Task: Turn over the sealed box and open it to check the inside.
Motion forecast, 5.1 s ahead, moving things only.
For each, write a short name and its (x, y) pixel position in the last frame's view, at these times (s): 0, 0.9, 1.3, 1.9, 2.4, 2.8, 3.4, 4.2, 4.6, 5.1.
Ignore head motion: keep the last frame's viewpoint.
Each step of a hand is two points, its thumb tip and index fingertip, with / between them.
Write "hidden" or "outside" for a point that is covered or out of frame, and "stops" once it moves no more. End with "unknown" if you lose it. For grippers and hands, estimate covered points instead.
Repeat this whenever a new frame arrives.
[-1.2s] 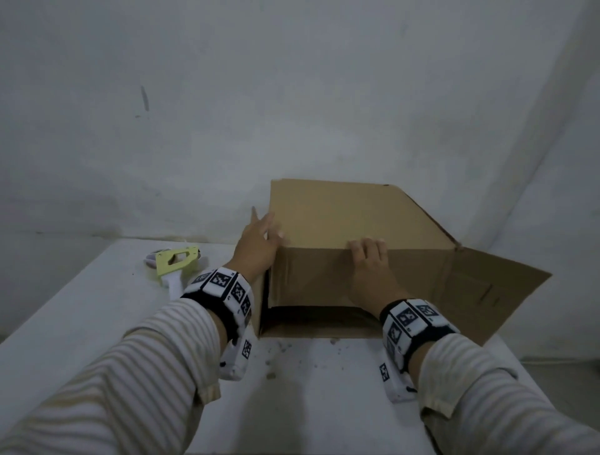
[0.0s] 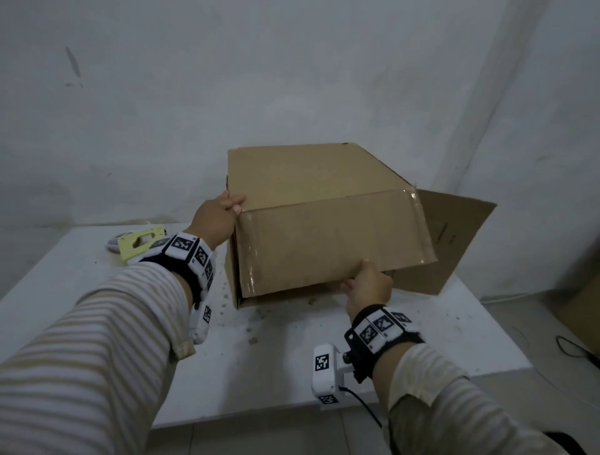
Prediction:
brown cardboard box: (323, 223) (324, 206) (326, 207) (324, 209) (317, 210) (323, 217) (318, 222) (318, 219) (337, 230) (344, 238)
left hand: (240, 207)/(244, 196) (245, 183)/(239, 196) (247, 191)/(240, 185) (257, 204)/(237, 190) (236, 226)/(231, 188) (223, 166)/(227, 140) (229, 190)/(218, 143) (233, 233)/(231, 194) (237, 228)/(233, 196) (278, 216)/(238, 205)
right hand: (359, 265)/(358, 265) (335, 184)/(346, 154) (340, 204)/(340, 182) (393, 204)/(399, 178) (402, 205)/(397, 182) (416, 163)/(416, 138) (408, 212)/(415, 171) (374, 248)/(383, 241) (394, 243)/(411, 243) (400, 223)/(410, 222)

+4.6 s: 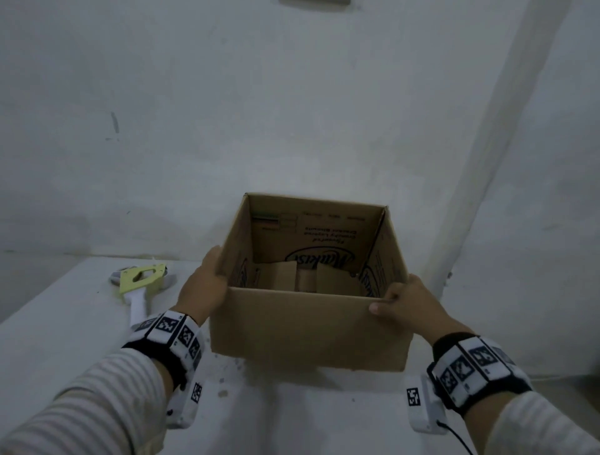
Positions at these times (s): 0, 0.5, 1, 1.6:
brown cardboard box: (311, 286) (319, 295) (320, 276) (319, 259)
left hand: (216, 275)/(219, 244) (254, 268)/(221, 253) (262, 249)/(233, 241) (267, 234)/(242, 229)
right hand: (367, 305)/(384, 307) (377, 285)/(391, 284) (374, 268)/(389, 264) (369, 252)/(383, 247)

